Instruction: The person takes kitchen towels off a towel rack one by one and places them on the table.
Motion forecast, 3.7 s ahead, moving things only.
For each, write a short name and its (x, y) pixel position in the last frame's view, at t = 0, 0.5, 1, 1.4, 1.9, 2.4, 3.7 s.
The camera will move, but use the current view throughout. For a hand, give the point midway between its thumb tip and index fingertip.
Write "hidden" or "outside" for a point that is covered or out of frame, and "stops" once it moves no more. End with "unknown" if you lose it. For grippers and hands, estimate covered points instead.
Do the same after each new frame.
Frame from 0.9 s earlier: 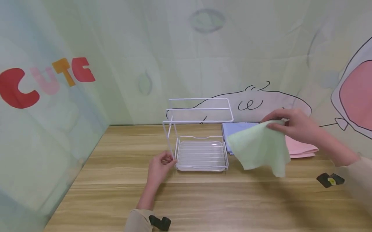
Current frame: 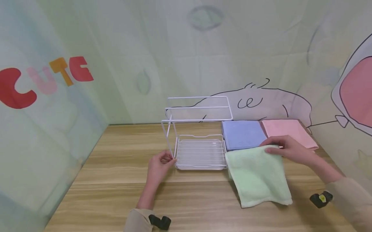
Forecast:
right hand: (255, 148) (255, 151) (259, 155) stops

